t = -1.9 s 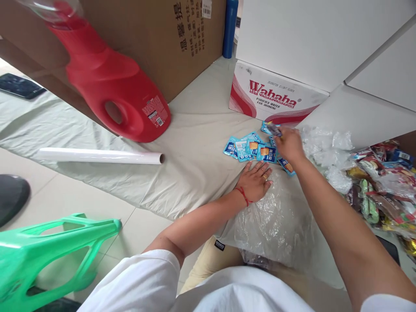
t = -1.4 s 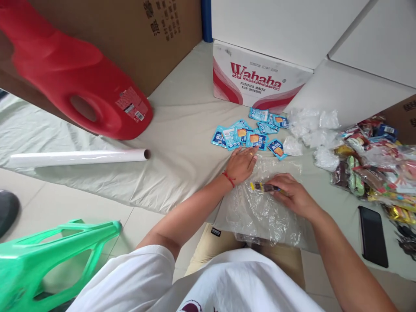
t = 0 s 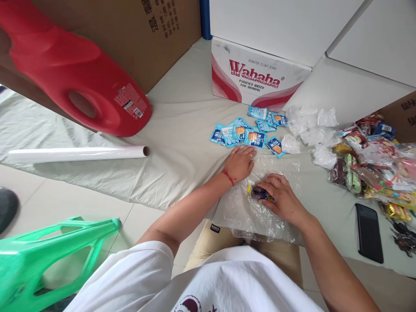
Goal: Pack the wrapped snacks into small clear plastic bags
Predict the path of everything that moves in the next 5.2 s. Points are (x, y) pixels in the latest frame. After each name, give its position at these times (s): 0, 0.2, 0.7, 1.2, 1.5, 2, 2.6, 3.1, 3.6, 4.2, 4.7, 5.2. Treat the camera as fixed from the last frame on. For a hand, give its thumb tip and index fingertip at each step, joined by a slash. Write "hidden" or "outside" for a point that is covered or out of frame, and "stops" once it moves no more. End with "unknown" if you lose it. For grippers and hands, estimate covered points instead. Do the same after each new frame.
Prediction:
clear plastic wrap sheet: (261, 199) (261, 199) (261, 199) (266, 188) (265, 180) (264, 177) (267, 175) (267, 186) (267, 188) (271, 192) (275, 199) (269, 189)
pair of yellow and brown snack bars: (259, 192) (259, 193) (263, 190) (263, 190) (263, 190) (263, 190) (266, 188) (262, 185) (263, 187) (270, 190) (274, 196) (268, 187)
left hand: (254, 161)/(258, 153) (254, 161)/(258, 154) (252, 157)/(261, 157) (235, 224)/(240, 216) (237, 183)/(230, 193) (231, 165)/(228, 157) (264, 198)/(270, 192) (239, 187)/(246, 192) (246, 182)/(238, 174) (260, 188)/(262, 188) (265, 194)/(262, 189) (275, 222)/(281, 218)
right hand: (260, 199)/(255, 186) (260, 200)/(255, 184) (276, 247)/(272, 231) (292, 213)/(285, 212) (291, 185)/(286, 184) (296, 176)/(290, 171) (271, 161)/(271, 161) (268, 200)/(255, 191) (266, 207)/(254, 196) (288, 199)/(279, 193) (281, 200)/(286, 206) (280, 198)/(275, 187)

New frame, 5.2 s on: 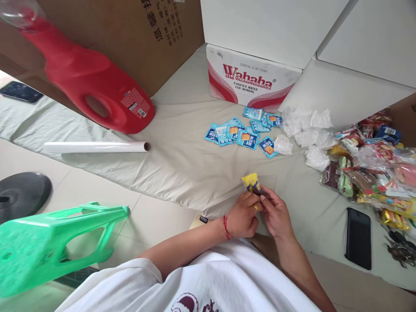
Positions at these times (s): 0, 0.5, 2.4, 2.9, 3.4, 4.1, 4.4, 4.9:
clear plastic wrap sheet: (254, 186) (244, 190) hidden hidden hidden hidden hidden hidden
pair of yellow and brown snack bars: (253, 185) (244, 189) hidden hidden hidden hidden hidden hidden
crinkled clear plastic wrap piece: (283, 145) (283, 145) (283, 145) (283, 145) (283, 145) (273, 148) (268, 152) (248, 175)
left hand: (257, 218)/(262, 214) (250, 183)/(240, 178) (205, 188)/(208, 190) (205, 189)/(209, 191) (201, 190)/(210, 191) (260, 145)/(262, 144) (264, 153)/(259, 153) (250, 169)/(249, 170)
right hand: (262, 195)/(260, 185) (252, 197)/(252, 190) (361, 160)/(350, 155) unknown

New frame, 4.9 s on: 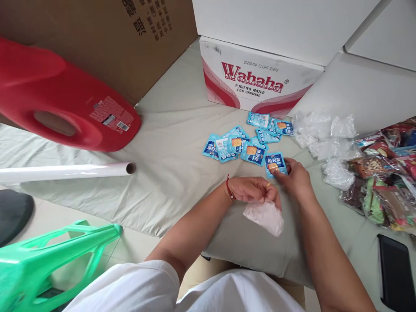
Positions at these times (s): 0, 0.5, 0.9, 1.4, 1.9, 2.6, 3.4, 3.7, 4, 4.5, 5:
crinkled clear plastic wrap piece: (265, 217) (268, 237) (273, 238) (273, 237) (275, 238) (277, 238) (276, 238) (276, 237) (274, 232) (269, 168) (275, 171)
blue snack packet: (276, 165) (249, 159) (244, 157) (263, 122) (250, 119) stops
blue snack packet: (254, 153) (245, 151) (238, 149) (257, 126) hidden hidden hidden hidden hidden hidden hidden
light blue snack packets with white label: (225, 148) (225, 148) (225, 148) (225, 148) (227, 148) (247, 130) (244, 134) stops
blue snack packet: (211, 148) (211, 148) (211, 148) (211, 148) (211, 148) (211, 148) (211, 148) (211, 148) (227, 131) (233, 129) (233, 129)
left hand: (266, 206)/(263, 201) (261, 233)/(266, 221) (263, 234)/(269, 222) (263, 234)/(269, 223) (265, 234)/(272, 224) (265, 234)/(272, 224) (272, 230)/(272, 223) (268, 233)/(271, 223) (264, 230)/(268, 218) (275, 166)/(265, 162) (277, 169)/(268, 169)
right hand: (273, 169)/(282, 163) (252, 158)/(249, 135) (248, 159)/(242, 145) (260, 127)/(265, 114) (224, 157)/(225, 133) (236, 133)/(244, 128) (264, 131)/(264, 127) (227, 150)/(224, 136) (226, 144)/(223, 133) (268, 176)/(277, 168) (283, 176)/(286, 174)

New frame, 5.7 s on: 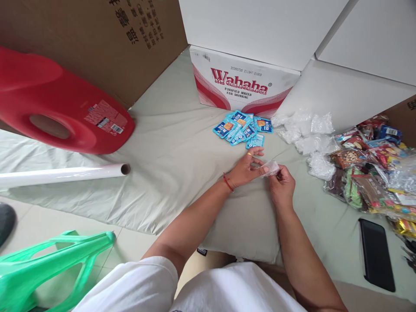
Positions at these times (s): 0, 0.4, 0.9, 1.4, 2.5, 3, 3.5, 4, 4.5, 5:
crinkled clear plastic wrap piece: (272, 168) (270, 168) (261, 169) (264, 169) (261, 164) (262, 179) (258, 186) (264, 172) (275, 173) (271, 175)
left hand: (270, 170)/(265, 156) (267, 164)/(258, 154) (253, 149)/(248, 153) (259, 153)/(251, 157) (244, 144)/(238, 148) (250, 148)/(256, 148) (262, 163)/(261, 157) (244, 143)/(244, 148) (241, 138)/(237, 146) (242, 138)/(239, 149)
right hand: (267, 169)/(269, 169) (274, 167)/(276, 168) (286, 168)/(283, 172) (278, 166)/(279, 167) (291, 170)/(284, 169) (274, 172)/(275, 176) (267, 180)/(265, 177) (283, 170)/(284, 170) (308, 178)/(310, 177) (307, 173)/(311, 178)

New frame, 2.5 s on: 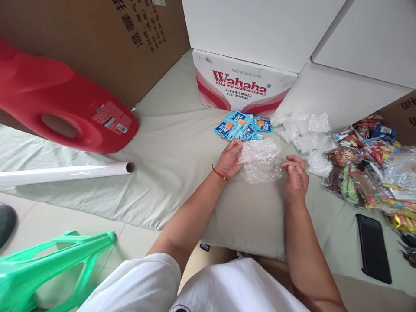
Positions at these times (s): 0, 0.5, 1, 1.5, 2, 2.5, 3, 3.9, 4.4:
crinkled clear plastic wrap piece: (261, 161) (262, 176) (259, 182) (265, 169) (275, 170) (271, 172) (274, 177) (271, 172) (260, 169)
left hand: (245, 142)/(239, 147) (250, 146)/(256, 146) (263, 160)/(261, 155) (245, 141)/(245, 146) (241, 137)/(238, 145) (243, 136)/(240, 148) (252, 147)/(245, 153) (245, 136)/(241, 143) (249, 146)/(249, 137)
right hand: (290, 167)/(283, 166) (273, 169)/(275, 173) (267, 176)/(265, 174) (283, 166)/(283, 167) (306, 174)/(308, 174) (306, 170)/(310, 175) (320, 180)/(321, 177) (257, 179)/(253, 176) (266, 171)/(266, 174)

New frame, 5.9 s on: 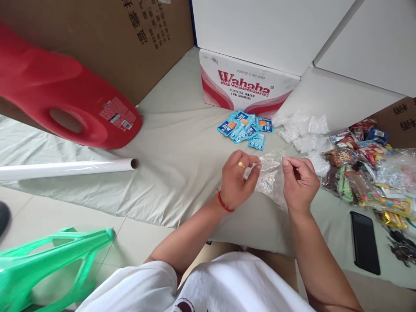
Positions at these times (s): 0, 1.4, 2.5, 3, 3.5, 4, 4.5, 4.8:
crinkled clear plastic wrap piece: (272, 178) (301, 212) (292, 208) (265, 208) (257, 176) (278, 175) (272, 210) (282, 221)
left hand: (258, 166)/(259, 165) (274, 204)/(267, 204) (254, 184)/(253, 192) (230, 171)/(227, 178) (219, 152)/(210, 151) (247, 167)/(239, 169) unknown
right hand: (285, 162)/(283, 161) (271, 212)/(265, 204) (282, 202)/(279, 202) (304, 197)/(306, 199) (290, 169)/(295, 174) (275, 180)/(280, 183) (277, 220)/(269, 213) (288, 223)/(276, 219)

